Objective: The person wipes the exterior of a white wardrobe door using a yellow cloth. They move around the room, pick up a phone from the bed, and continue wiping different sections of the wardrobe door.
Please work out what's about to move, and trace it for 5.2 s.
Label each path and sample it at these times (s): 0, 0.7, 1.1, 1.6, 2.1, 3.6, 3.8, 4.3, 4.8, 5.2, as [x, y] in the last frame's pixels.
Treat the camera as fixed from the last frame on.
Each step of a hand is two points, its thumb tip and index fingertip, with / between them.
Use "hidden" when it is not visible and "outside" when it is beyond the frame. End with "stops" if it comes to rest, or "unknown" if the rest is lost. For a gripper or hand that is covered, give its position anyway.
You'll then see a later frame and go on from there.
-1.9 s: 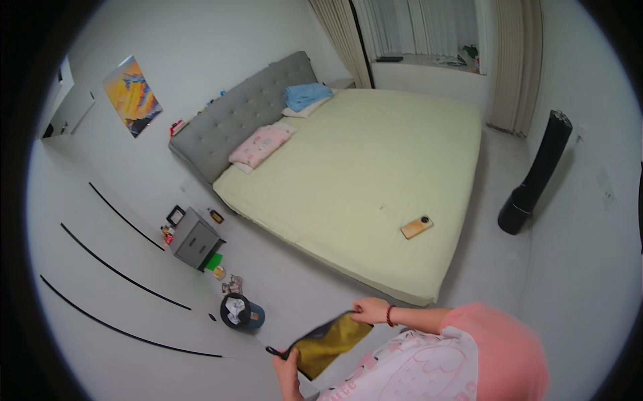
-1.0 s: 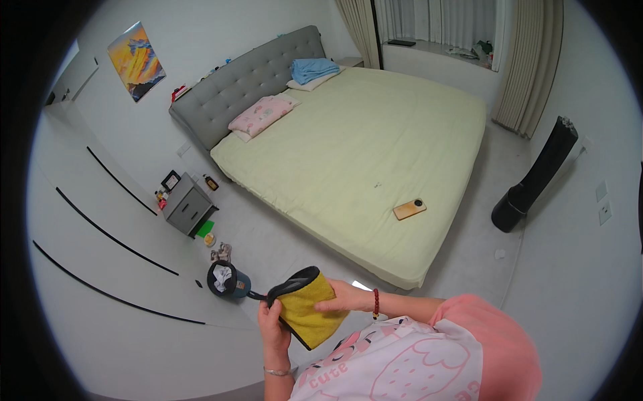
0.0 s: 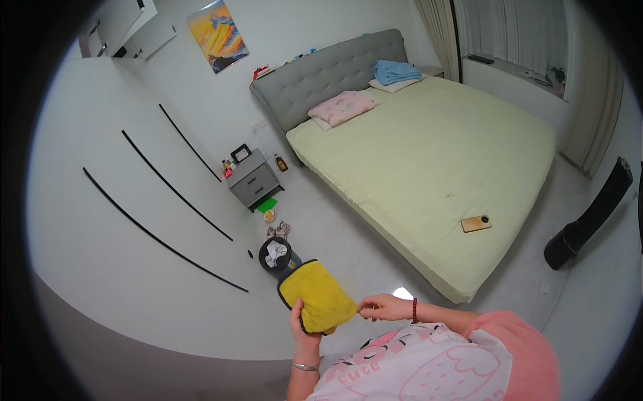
yellow cleaning cloth: [315, 297] [344, 280] [370, 255] [376, 246] [376, 241] [165, 233] [72, 248] hidden hidden [70, 292]
gold smartphone: [476, 224] [476, 224] [476, 224] [470, 229] [450, 242] hidden hidden hidden hidden hidden
left hand: [300, 300]/[309, 289] [337, 288]/[340, 280] [365, 262]/[367, 257] [373, 251]/[374, 248] [371, 246]/[372, 242] [146, 301]/[128, 293] [92, 299]/[75, 290] [89, 306]/[73, 289] [94, 293]/[80, 279] [86, 306]/[75, 300]
right hand: [361, 314]/[358, 314] [376, 284]/[376, 288] [450, 271]/[454, 265] [480, 241]/[475, 230] [453, 264]/[460, 254] [164, 231]/[159, 223] [89, 267]/[69, 239] unknown

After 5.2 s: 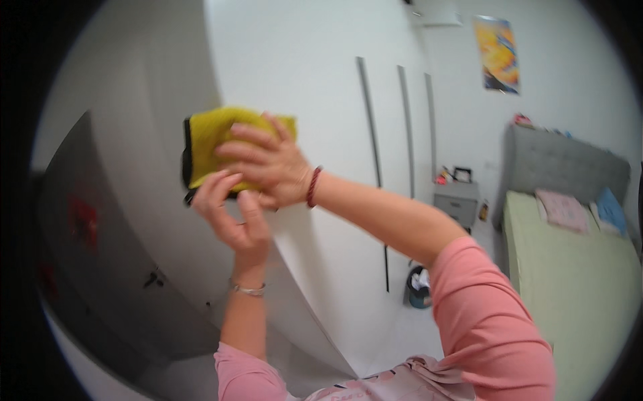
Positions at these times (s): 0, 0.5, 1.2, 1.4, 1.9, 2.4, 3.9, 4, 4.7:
yellow cleaning cloth: [233, 152] [355, 142] [339, 50] [348, 68] [369, 196] [398, 259] [446, 288] [443, 288] [393, 204]
left hand: [247, 194]/[237, 173] [310, 218]/[312, 191] [359, 162]/[357, 137] [371, 160]/[365, 137] [379, 154]/[374, 136] [375, 155]/[376, 138] [430, 284]/[429, 280] [429, 284]/[427, 280] [349, 240]/[336, 230]
right hand: [243, 190]/[231, 171] [341, 144]/[356, 134] [338, 67]/[339, 51] [345, 86]/[350, 73] [369, 210]/[369, 195] [402, 254]/[394, 252] [467, 269]/[448, 273] [466, 273]/[447, 278] [395, 208]/[389, 199]

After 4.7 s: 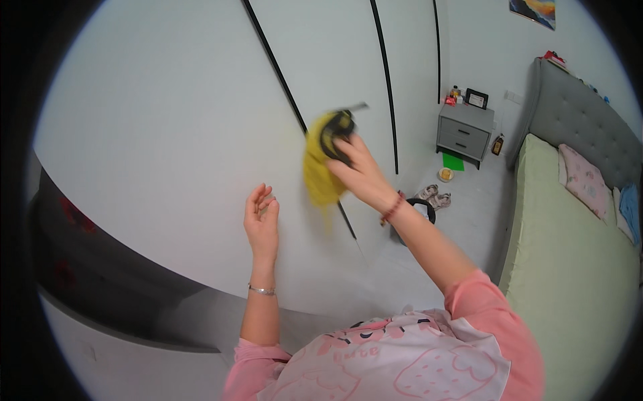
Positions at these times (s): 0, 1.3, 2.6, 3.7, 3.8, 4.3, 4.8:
yellow cleaning cloth: [328, 155] [355, 127] [400, 246] [476, 244] [480, 240] [464, 164] [385, 45]
left hand: [273, 203]/[262, 188] [314, 120]/[310, 100] [310, 112]/[311, 99] [472, 237]/[475, 230] [477, 235]/[480, 230] [436, 129]/[431, 117] [382, 48]/[370, 39]
right hand: [327, 163]/[326, 146] [346, 123]/[353, 116] [399, 235]/[400, 227] [473, 250]/[487, 224] [471, 248]/[487, 217] [466, 169]/[463, 160] [383, 37]/[379, 36]

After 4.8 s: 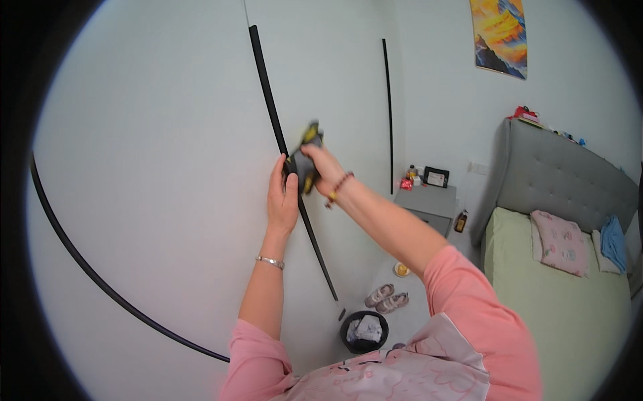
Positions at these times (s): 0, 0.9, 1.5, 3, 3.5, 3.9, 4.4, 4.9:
yellow cleaning cloth: [306, 160] [319, 67] [316, 111] [302, 221] [312, 250] [303, 236] [302, 227] [327, 303]
left hand: [294, 176]/[281, 157] [297, 131]/[284, 102] [295, 143]/[289, 116] [304, 158]/[306, 139] [298, 153]/[305, 142] [299, 153]/[304, 144] stops
right hand: [302, 148]/[299, 145] [298, 72]/[303, 52] [301, 134]/[305, 111] [295, 239]/[299, 211] [308, 258]/[311, 241] [301, 250]/[305, 229] [294, 238]/[304, 217] [322, 297]/[325, 286]

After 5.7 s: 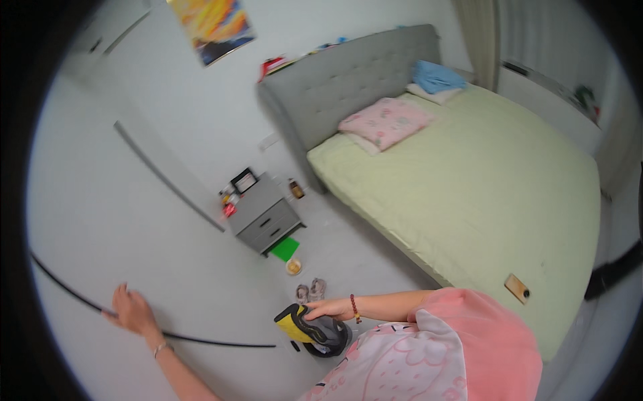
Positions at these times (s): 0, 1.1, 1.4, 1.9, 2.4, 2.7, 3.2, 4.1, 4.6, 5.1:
yellow cleaning cloth: [304, 325] [388, 312] [403, 310] [414, 300] [386, 293] [356, 284] [345, 241] [328, 225] [301, 199] [308, 191]
gold smartphone: [517, 289] [517, 289] [516, 289] [510, 296] [424, 208] [405, 190] stops
left hand: [128, 294]/[122, 285] [383, 320]/[380, 312] [397, 317]/[394, 312] [407, 306]/[404, 301] [378, 299]/[378, 292] [347, 288]/[348, 283] [340, 246]/[340, 245] [323, 225]/[324, 227] [296, 201]/[295, 199] [304, 194]/[300, 186]
right hand: [308, 317]/[300, 314] [475, 300]/[481, 295] [509, 307]/[521, 287] [503, 314]/[514, 302] [422, 225]/[432, 231] [385, 278]/[390, 280] [380, 246]/[382, 248] [323, 217]/[319, 222] [314, 192]/[314, 187] [313, 184]/[313, 183]

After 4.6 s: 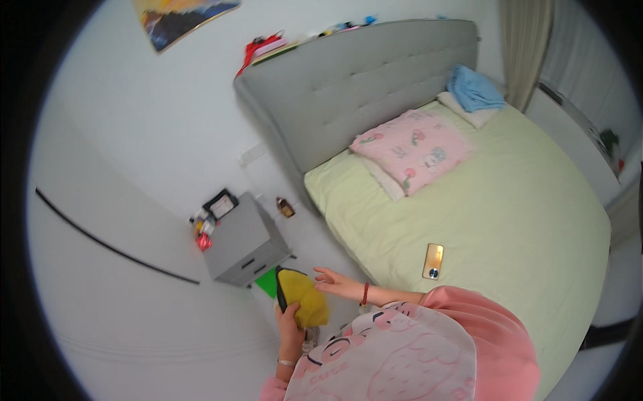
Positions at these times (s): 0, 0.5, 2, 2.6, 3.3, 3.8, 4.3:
yellow cleaning cloth: [301, 298] [312, 292] hidden hidden [62, 226] [135, 262] [154, 280]
left hand: [295, 304]/[292, 295] [308, 302]/[300, 280] [94, 350]/[77, 338] [71, 297]/[54, 283] [68, 290]/[55, 275] [65, 282]/[52, 266] [67, 293]/[52, 278]

